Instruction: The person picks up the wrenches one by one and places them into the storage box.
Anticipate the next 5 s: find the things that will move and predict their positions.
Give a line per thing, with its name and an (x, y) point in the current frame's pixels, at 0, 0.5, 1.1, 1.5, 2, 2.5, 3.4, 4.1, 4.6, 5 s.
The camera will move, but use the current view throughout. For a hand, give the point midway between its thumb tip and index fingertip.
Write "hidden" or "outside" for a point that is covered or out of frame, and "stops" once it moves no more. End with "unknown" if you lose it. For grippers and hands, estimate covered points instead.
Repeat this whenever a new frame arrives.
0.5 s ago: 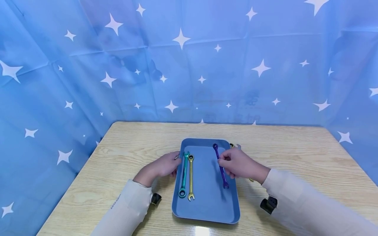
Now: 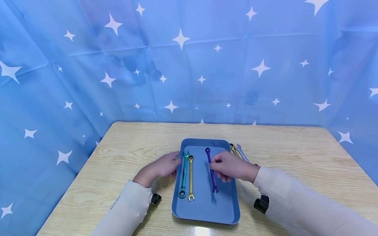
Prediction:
small purple ratchet wrench: (211, 170) (205, 173) (204, 175) (202, 176) (200, 176) (198, 179) stops
right hand: (218, 171) (212, 175) (209, 180) (207, 179) (204, 176) (203, 184) (202, 184) (212, 166) (230, 158) (240, 158)

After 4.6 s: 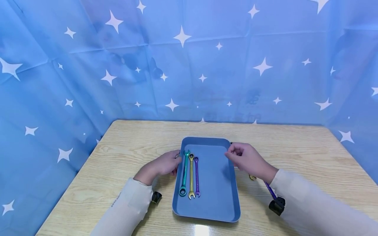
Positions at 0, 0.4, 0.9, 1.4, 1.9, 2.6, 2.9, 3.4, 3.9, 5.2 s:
right hand: (231, 156) (241, 157) (247, 158) (246, 161) (246, 161) (249, 161) stops

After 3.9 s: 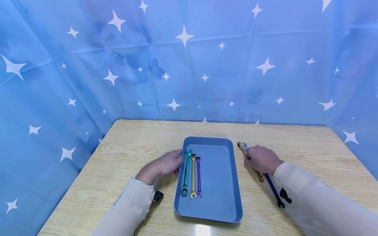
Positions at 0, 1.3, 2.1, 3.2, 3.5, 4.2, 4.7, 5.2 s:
gold ratchet wrench: (250, 161) (249, 163) (230, 161) (211, 168) (209, 168) (207, 173) stops
right hand: (255, 161) (254, 162) (233, 163) (215, 170) (214, 171) (212, 176) stops

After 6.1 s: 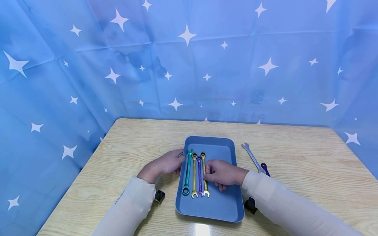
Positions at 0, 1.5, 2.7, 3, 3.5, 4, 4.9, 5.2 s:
right hand: (210, 178) (225, 156) (257, 154) (258, 158) stops

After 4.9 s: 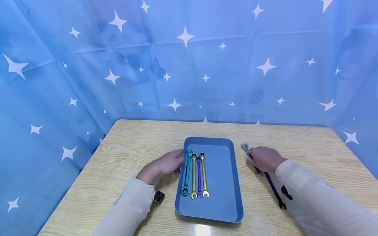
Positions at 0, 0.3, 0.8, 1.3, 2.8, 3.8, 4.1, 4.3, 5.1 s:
silver open-end wrench: (252, 160) (253, 160) (255, 158) (255, 159) (238, 160) (212, 167) (209, 169) (209, 168) (211, 174)
right hand: (257, 161) (257, 161) (259, 160) (260, 160) (243, 160) (217, 173) (214, 174) (214, 174) (215, 178)

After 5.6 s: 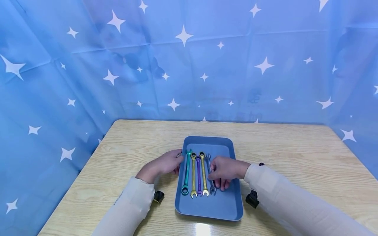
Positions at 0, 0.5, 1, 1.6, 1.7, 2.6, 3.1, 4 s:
right hand: (215, 178) (215, 179) (214, 179) (215, 179) (215, 178) (253, 160) (270, 170) (273, 178)

